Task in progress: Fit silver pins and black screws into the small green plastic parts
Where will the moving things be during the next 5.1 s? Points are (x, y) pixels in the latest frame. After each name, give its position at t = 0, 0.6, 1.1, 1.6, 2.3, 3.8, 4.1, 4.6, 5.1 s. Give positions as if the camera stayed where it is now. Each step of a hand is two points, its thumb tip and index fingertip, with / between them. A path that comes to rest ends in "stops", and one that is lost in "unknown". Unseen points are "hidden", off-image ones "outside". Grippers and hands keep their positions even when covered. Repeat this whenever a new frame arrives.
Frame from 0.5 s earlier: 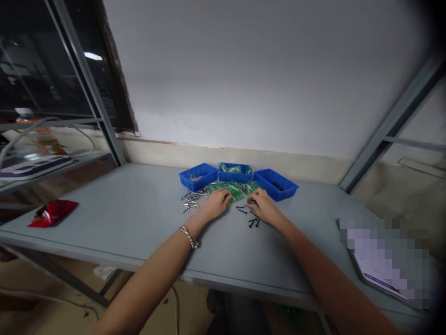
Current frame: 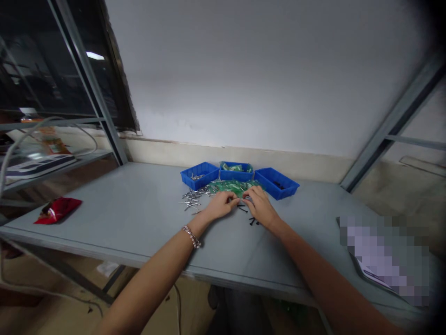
silver pin: (240, 199) (240, 197) (240, 196) (240, 196) (240, 198) (237, 196) (238, 197) (198, 175) hidden
left hand: (240, 199)/(237, 206) (237, 197)/(236, 201) (237, 197)/(235, 200) (238, 196)/(236, 199) (238, 199)/(236, 200) (236, 195)/(234, 202) (237, 199)/(236, 202) (196, 173)/(196, 175) (201, 180)/(202, 177)

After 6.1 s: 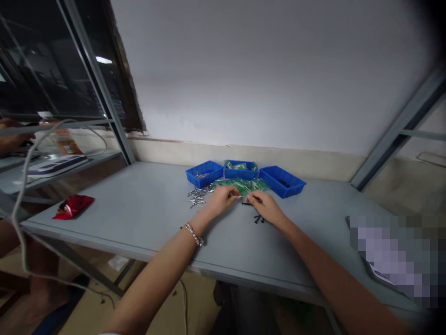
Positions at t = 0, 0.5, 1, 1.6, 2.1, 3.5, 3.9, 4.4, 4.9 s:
silver pin: (240, 196) (243, 194) (243, 195) (244, 196) (244, 196) (203, 171) (194, 171) (198, 174) hidden
left hand: (240, 197)/(239, 198) (242, 194)/(238, 203) (242, 193)/(236, 203) (242, 194)/(241, 200) (244, 196)/(242, 199) (205, 171)/(205, 175) (194, 170)/(193, 171) (197, 174)/(196, 172) (211, 195)/(206, 196)
right hand: (248, 196)/(248, 203) (250, 194)/(249, 201) (246, 199)/(246, 197) (246, 198)/(247, 200) (247, 196)/(248, 201) (253, 194)/(252, 194) stops

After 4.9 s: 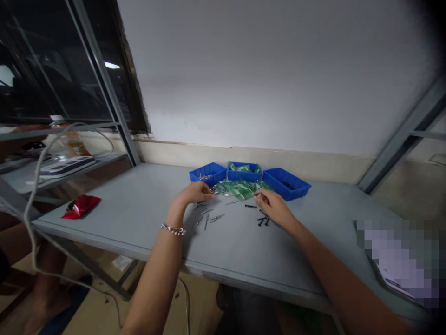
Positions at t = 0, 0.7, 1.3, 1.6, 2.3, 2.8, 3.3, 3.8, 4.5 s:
silver pin: hidden (222, 216) (237, 196) (244, 200) (245, 204) (246, 202) (248, 198) (246, 197) (245, 195)
left hand: (214, 196)/(209, 197) (215, 219)/(215, 217) (237, 198)/(235, 198) (243, 203)/(241, 203) (245, 206)/(244, 207) (247, 203)/(243, 203) (246, 199)/(242, 201) (245, 197)/(242, 199) (242, 195)/(241, 197)

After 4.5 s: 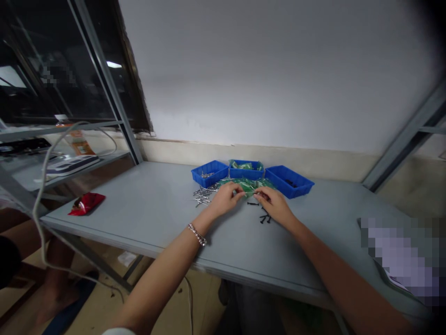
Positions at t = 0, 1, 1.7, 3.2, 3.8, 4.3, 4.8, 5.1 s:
silver pin: (247, 193) (203, 169) (205, 174) hidden hidden hidden hidden hidden
silver pin: hidden hidden hidden (221, 188) (244, 194) (247, 196) stops
left hand: (244, 193)/(243, 194) (203, 169)/(203, 167) (205, 173)/(205, 170) (219, 189)/(218, 189) (245, 195)/(242, 194) (248, 198)/(244, 195) stops

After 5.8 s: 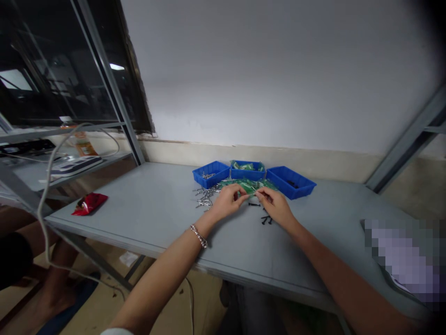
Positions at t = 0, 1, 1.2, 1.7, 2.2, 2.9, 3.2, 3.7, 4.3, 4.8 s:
silver pin: (251, 195) (250, 196) (227, 178) (199, 171) (207, 175) hidden hidden hidden hidden hidden
silver pin: hidden hidden hidden hidden hidden hidden hidden (215, 187) (240, 190) (243, 194)
left hand: (248, 195)/(245, 197) (245, 198)/(243, 200) (225, 181)/(224, 183) (199, 171)/(199, 172) (204, 174)/(204, 173) (204, 199)/(202, 197) (204, 198)/(206, 197) (213, 186)/(213, 187) (240, 190)/(239, 190) (243, 194)/(239, 192)
right hand: (257, 194)/(255, 198) (257, 194)/(254, 193) (260, 191)/(257, 188) (258, 193)/(256, 189) (258, 194)/(256, 190) (257, 195)/(254, 193) (257, 196)/(254, 194) (256, 196)/(253, 194) (251, 201)/(249, 198) (250, 201)/(249, 200)

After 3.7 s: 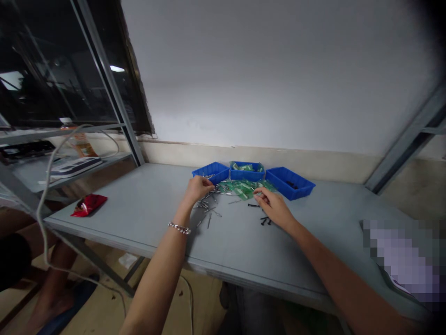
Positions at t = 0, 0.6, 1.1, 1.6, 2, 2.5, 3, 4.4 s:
silver pin: (215, 188) (239, 191) (243, 195) (244, 195) (246, 195) (247, 196) (246, 197) (199, 170)
left hand: (213, 187)/(212, 188) (239, 191)/(238, 191) (242, 194)/(238, 193) (243, 195)/(241, 191) (245, 196)/(243, 195) (246, 196)/(243, 201) (245, 197)/(243, 202) (199, 170)/(198, 170)

